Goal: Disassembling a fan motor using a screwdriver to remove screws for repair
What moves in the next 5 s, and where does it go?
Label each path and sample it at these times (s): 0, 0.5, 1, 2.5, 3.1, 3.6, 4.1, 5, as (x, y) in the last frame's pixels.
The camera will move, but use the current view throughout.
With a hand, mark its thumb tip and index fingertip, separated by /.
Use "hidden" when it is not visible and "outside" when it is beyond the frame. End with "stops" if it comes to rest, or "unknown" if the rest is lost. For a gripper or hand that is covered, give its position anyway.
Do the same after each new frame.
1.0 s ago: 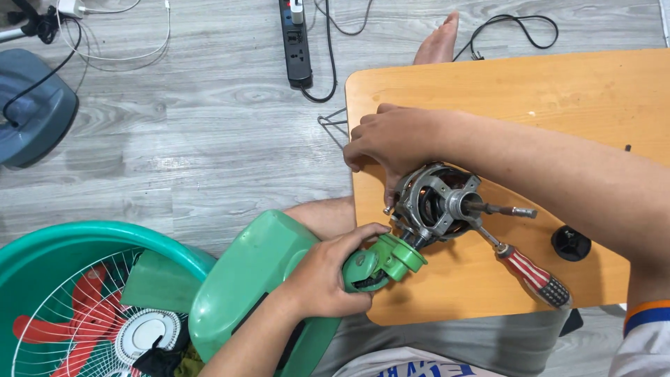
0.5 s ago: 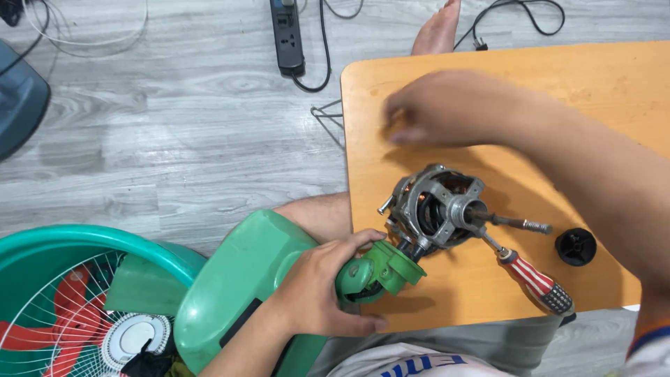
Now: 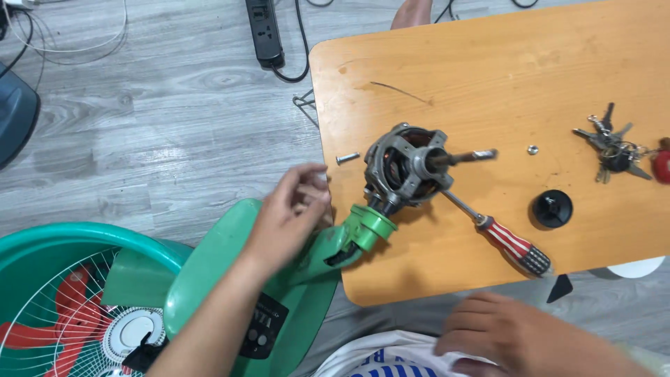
metal fan motor with green joint: (406, 168) (406, 168) (406, 168) (414, 161) (404, 164) (419, 205) (425, 250) hidden
green fan base with neck: (246, 293) (246, 293) (246, 293) (254, 292) (257, 289) (256, 297) (256, 306) (243, 337)
silver bolt: (347, 158) (346, 154) hidden (559, 195) (559, 195) (559, 195) (559, 195) hidden
left hand: (327, 198)/(327, 168) (336, 149)/(331, 144) outside/(420, 374) (359, 257)/(350, 209) (353, 261)/(344, 226) (356, 271)/(342, 233) (348, 275)/(332, 238) (332, 294)/(300, 278)
right hand: (454, 365)/(446, 350) (405, 350)/(401, 345) outside/(432, 367) (518, 251)/(523, 219) (404, 192)/(367, 185) (384, 249)/(374, 220) (359, 294)/(369, 247) unknown

